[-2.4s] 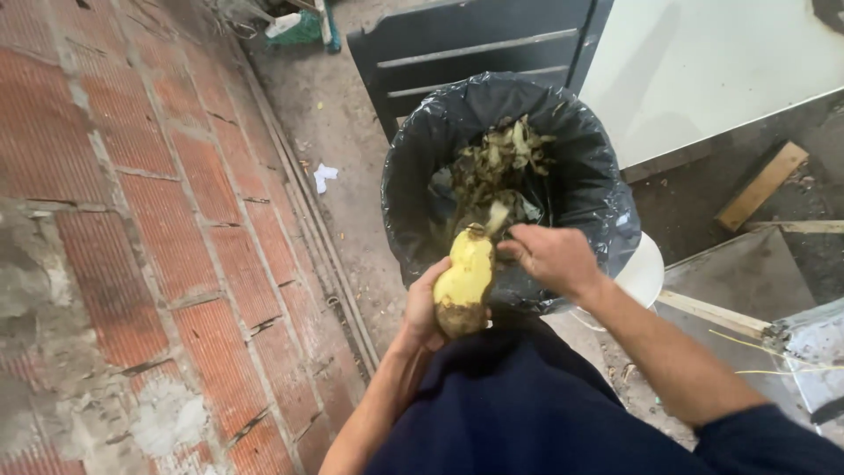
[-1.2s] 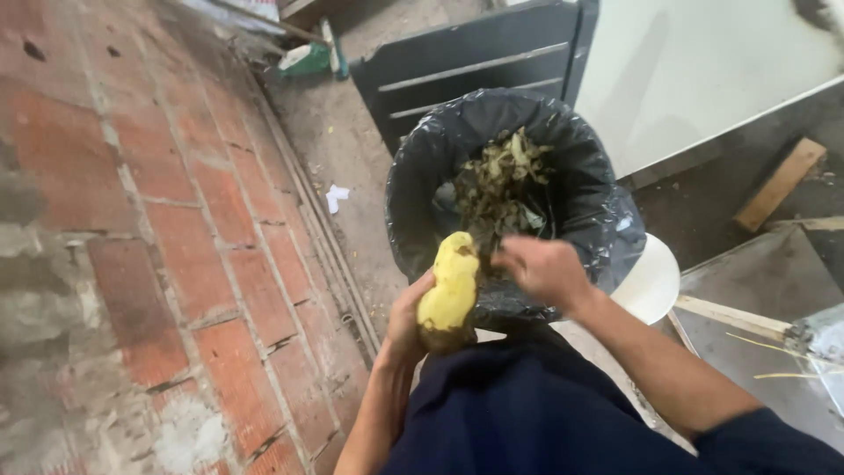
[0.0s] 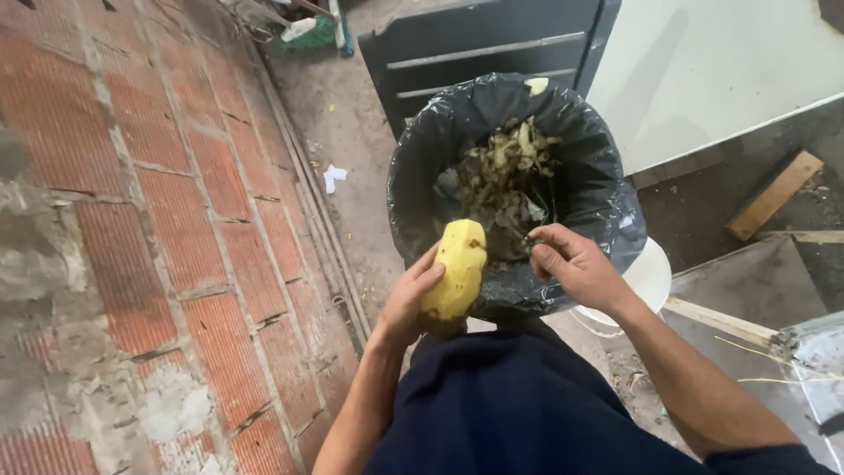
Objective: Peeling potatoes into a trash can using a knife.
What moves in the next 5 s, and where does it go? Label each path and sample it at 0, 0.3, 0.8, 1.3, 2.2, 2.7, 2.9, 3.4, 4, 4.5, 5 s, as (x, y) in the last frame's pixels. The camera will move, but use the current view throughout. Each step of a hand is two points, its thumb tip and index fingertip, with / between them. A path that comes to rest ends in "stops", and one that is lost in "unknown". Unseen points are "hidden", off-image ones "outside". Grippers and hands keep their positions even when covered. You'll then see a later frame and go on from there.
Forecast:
large yellow potato: (455, 274) (455, 271) (445, 266) (462, 269) (452, 257) (451, 262) (455, 262) (457, 274) (451, 264) (454, 266) (472, 285)
small dark metal peeler: (530, 241) (519, 254) (511, 233) (504, 214) (493, 280) (487, 279) (482, 275) (486, 267) (515, 258) (481, 266) (507, 228)
left hand: (441, 264)/(455, 237) (450, 267)/(451, 235) (433, 257)/(447, 239) (444, 253)/(468, 247) (430, 238)/(460, 240) (428, 238)/(467, 248) (428, 237)/(463, 244) (434, 250)/(468, 254) (427, 244)/(466, 253) (428, 240)/(464, 242) (451, 259)/(480, 254)
right hand: (537, 251)/(528, 244) (513, 268)/(515, 253) (510, 254)/(517, 254) (503, 231)/(524, 234) (493, 287)/(503, 271) (492, 286)/(506, 276) (483, 293)/(495, 273) (487, 276)/(497, 262) (510, 267)/(518, 254) (476, 287)/(494, 270) (506, 237)/(520, 237)

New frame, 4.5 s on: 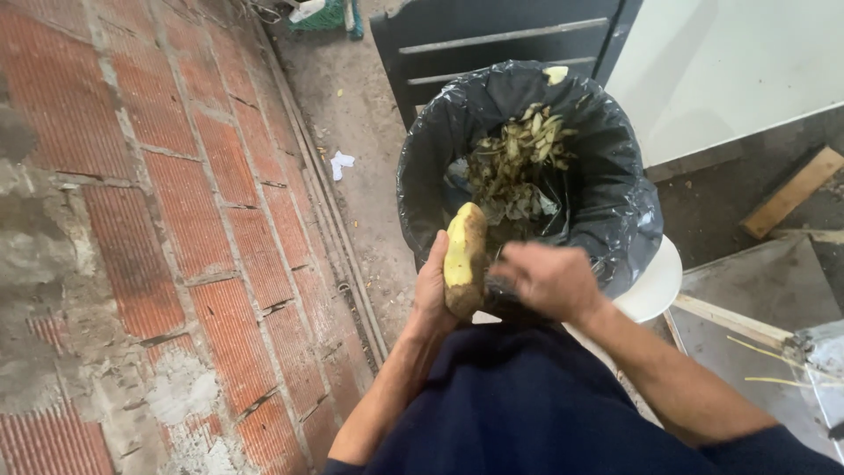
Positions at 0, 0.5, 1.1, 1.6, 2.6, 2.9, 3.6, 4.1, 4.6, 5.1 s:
large yellow potato: (464, 260) (484, 279) (465, 273) (471, 270) (472, 275) (464, 263) (463, 259) (453, 262) (453, 260) (447, 248)
small dark metal peeler: (493, 260) (519, 221) (541, 246) (507, 231) (522, 219) (493, 284) (493, 284) (514, 241) (479, 262) (509, 259)
left hand: (438, 233)/(475, 235) (463, 253)/(492, 247) (441, 249)/(470, 234) (446, 240)/(492, 251) (448, 243)/(496, 253) (435, 236)/(477, 235) (437, 233)/(479, 235) (429, 239)/(470, 239) (428, 236)/(467, 236) (424, 220)/(469, 225)
right hand: (489, 281)/(507, 264) (519, 230)/(533, 230) (544, 239)/(556, 260) (498, 254)/(515, 247) (523, 229)/(535, 229) (500, 297)/(507, 278) (498, 300)/(510, 287) (518, 241)/(525, 243) (479, 273)/(501, 268) (516, 261)/(519, 263)

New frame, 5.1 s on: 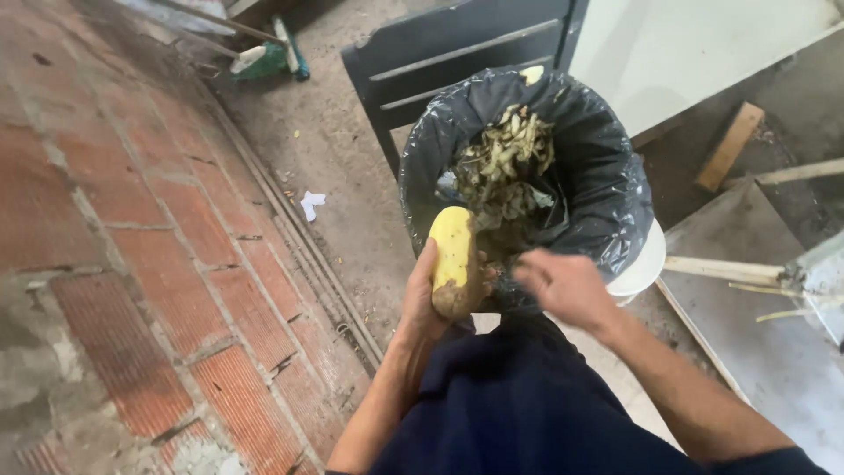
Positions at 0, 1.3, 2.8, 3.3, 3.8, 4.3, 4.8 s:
large yellow potato: (454, 263) (467, 277) (477, 284) (474, 284) (488, 285) (475, 265) (506, 259)
small dark metal peeler: (516, 261) (529, 229) (527, 223) (506, 256) (531, 207) (545, 211) (548, 196)
left hand: (426, 238)/(470, 235) (446, 265)/(478, 258) (455, 255)/(492, 257) (449, 256)/(487, 257) (471, 260)/(484, 237) (485, 273)/(455, 237) (471, 277)/(474, 253)
right hand: (524, 262)/(525, 263) (536, 237)/(540, 237) (529, 230)/(533, 229) (510, 273)/(511, 252) (526, 233)/(544, 234) (541, 224)/(548, 235) (560, 197)/(538, 219)

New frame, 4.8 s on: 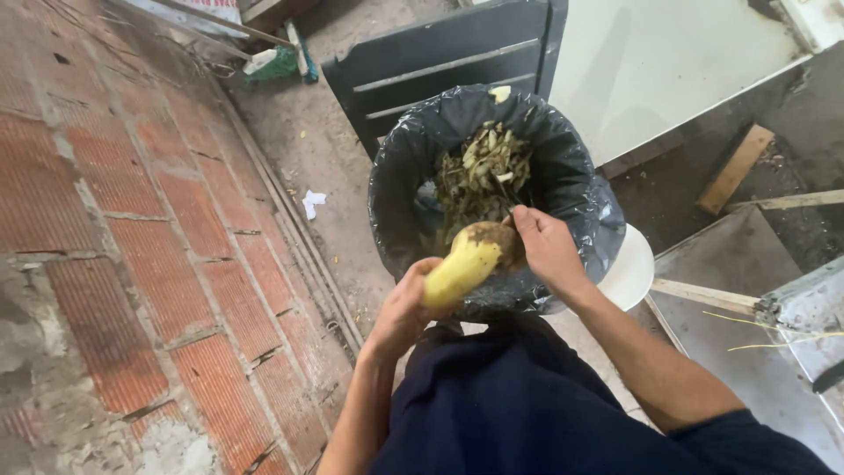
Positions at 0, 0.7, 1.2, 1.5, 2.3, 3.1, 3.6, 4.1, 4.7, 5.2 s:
large yellow potato: (470, 264) (452, 281) (439, 273) (437, 274) (440, 275) (447, 279) (447, 287) (437, 282) stops
small dark metal peeler: (513, 205) (501, 217) (500, 229) (485, 238) (491, 230) (495, 237) (502, 243) (475, 244) (465, 263) (477, 254)
left hand: (432, 278)/(442, 257) (465, 305)/(449, 245) (457, 301)/(429, 247) (445, 295)/(425, 249) (437, 305)/(421, 259) (443, 308)/(426, 260) (450, 300)/(430, 258) (460, 295)/(432, 252) (459, 283)/(442, 254) (451, 285)/(440, 253)
right hand: (522, 206)/(504, 227) (503, 221)/(494, 235) (498, 235)/(499, 239) (487, 248)/(495, 246) (492, 254)/(500, 260) (489, 254)/(496, 251) (501, 244)/(513, 250) (479, 253)/(485, 256) (466, 268)/(474, 254) (476, 261)/(490, 249)

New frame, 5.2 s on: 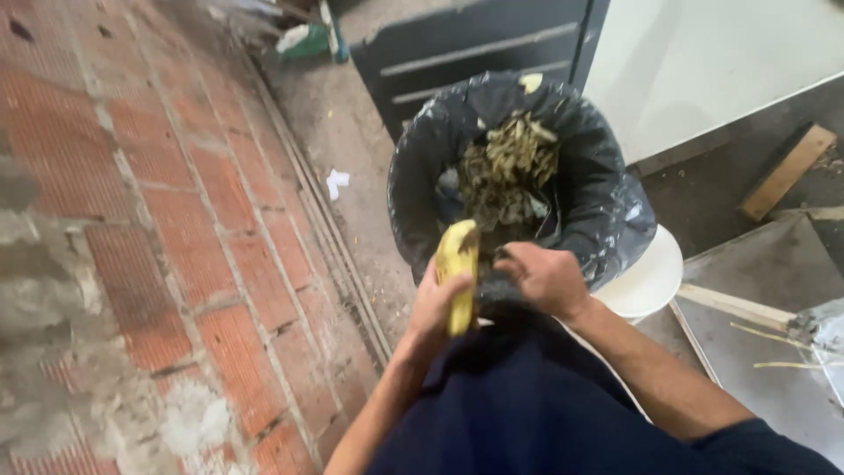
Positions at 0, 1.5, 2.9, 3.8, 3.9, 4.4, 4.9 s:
small dark metal peeler: (497, 255) (510, 230) (495, 240) (509, 248) (493, 250) (503, 260) (529, 222)
left hand: (468, 283)/(459, 251) (442, 269)/(477, 268) (442, 273)/(477, 277) (472, 301)/(435, 251) (471, 304)/(436, 251) (464, 296)/(446, 254) (471, 301)/(448, 256)
right hand: (496, 261)/(511, 250) (505, 241)/(516, 242) (496, 261)/(499, 259) (510, 242)/(519, 247) (493, 265)/(502, 254) (510, 247)/(512, 250) (527, 230)/(538, 234)

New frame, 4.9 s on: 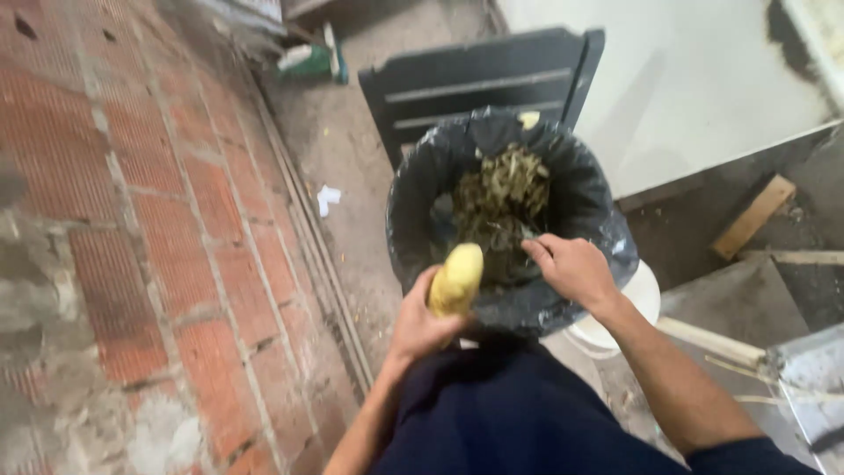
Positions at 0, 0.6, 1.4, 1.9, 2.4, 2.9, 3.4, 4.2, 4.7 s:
large yellow potato: (455, 284) (437, 277) (438, 288) (454, 289) (458, 291) (457, 286) (460, 294) (454, 276) (456, 272)
small dark metal peeler: (527, 239) (541, 256) (523, 235) (501, 268) (513, 259) (491, 275) (504, 270) (476, 279) (475, 280)
left hand: (470, 313)/(448, 267) (406, 284)/(449, 256) (448, 296)/(434, 261) (468, 308)/(444, 266) (466, 306)/(444, 265) (466, 308)/(444, 265) (465, 313)/(447, 283) (443, 293)/(436, 284) (463, 295)/(439, 273)
right hand: (526, 246)/(536, 251) (542, 254)/(544, 263) (522, 239)/(530, 242) (499, 277)/(510, 281) (514, 259)/(513, 261) (491, 285)/(499, 275) (503, 274)/(510, 277) (474, 289)/(496, 293) (472, 291)/(491, 295)

